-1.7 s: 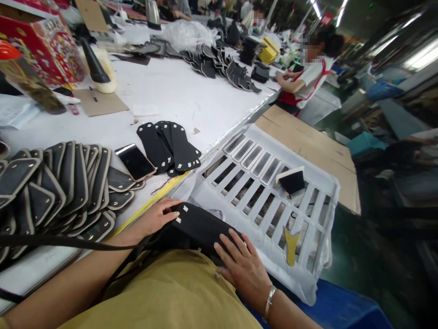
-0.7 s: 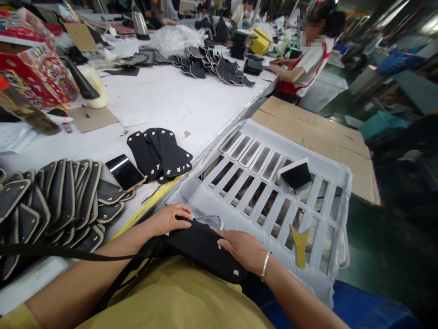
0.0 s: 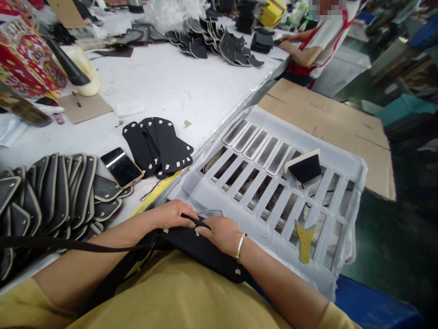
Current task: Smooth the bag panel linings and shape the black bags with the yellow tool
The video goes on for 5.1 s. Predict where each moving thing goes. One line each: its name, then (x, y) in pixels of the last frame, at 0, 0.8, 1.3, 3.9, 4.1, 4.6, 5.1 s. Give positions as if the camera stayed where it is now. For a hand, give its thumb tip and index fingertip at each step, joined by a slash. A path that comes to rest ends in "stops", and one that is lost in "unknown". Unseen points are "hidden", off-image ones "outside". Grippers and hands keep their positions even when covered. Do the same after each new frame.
black bag with flap: (200, 247) (212, 254) (210, 257) (205, 256) (204, 263) (211, 291) (213, 287)
left hand: (195, 227)/(201, 224) (233, 249)/(237, 241) (217, 264)/(226, 229) (169, 224)/(175, 215) (162, 228)/(162, 207) (259, 306)/(282, 295) (290, 304)/(296, 300)
right hand: (196, 229)/(203, 231) (248, 262)/(241, 252) (237, 267)/(246, 235) (258, 285)/(258, 287) (278, 295)/(267, 298) (322, 317)/(294, 303) outside/(298, 305)

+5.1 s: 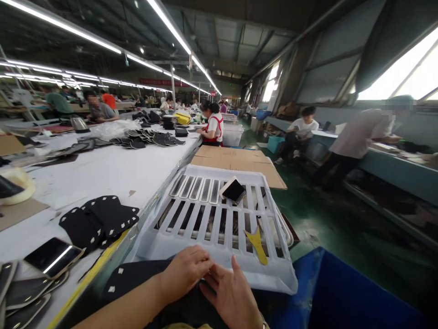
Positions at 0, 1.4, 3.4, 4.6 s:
black bag with flap: (145, 281) (151, 278) (166, 269) (104, 246)
left hand: (208, 269)/(214, 266) (205, 274)/(205, 261) (154, 280)/(168, 231) (66, 245)/(80, 237)
right hand: (234, 255)/(204, 261) (224, 267)/(222, 272) (187, 271)/(181, 267) (97, 299)/(85, 298)

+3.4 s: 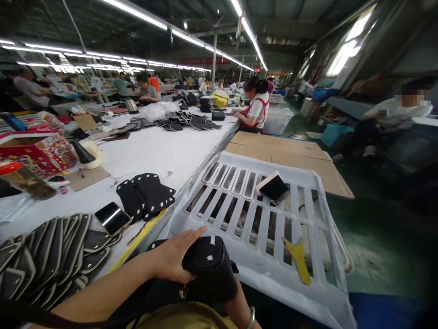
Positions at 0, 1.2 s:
black bag with flap: (200, 267) (146, 226)
left hand: (188, 276)/(206, 228) (118, 219)/(128, 211)
right hand: (220, 273)/(213, 265) (139, 275)/(130, 270)

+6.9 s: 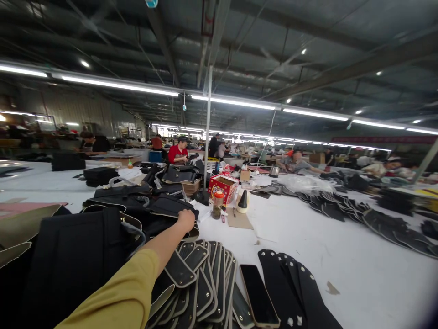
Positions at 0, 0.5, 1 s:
black bag with flap: (168, 213) (178, 185) outside
left hand: (194, 220)/(193, 215) (180, 176)/(177, 176) (255, 242)/(258, 228)

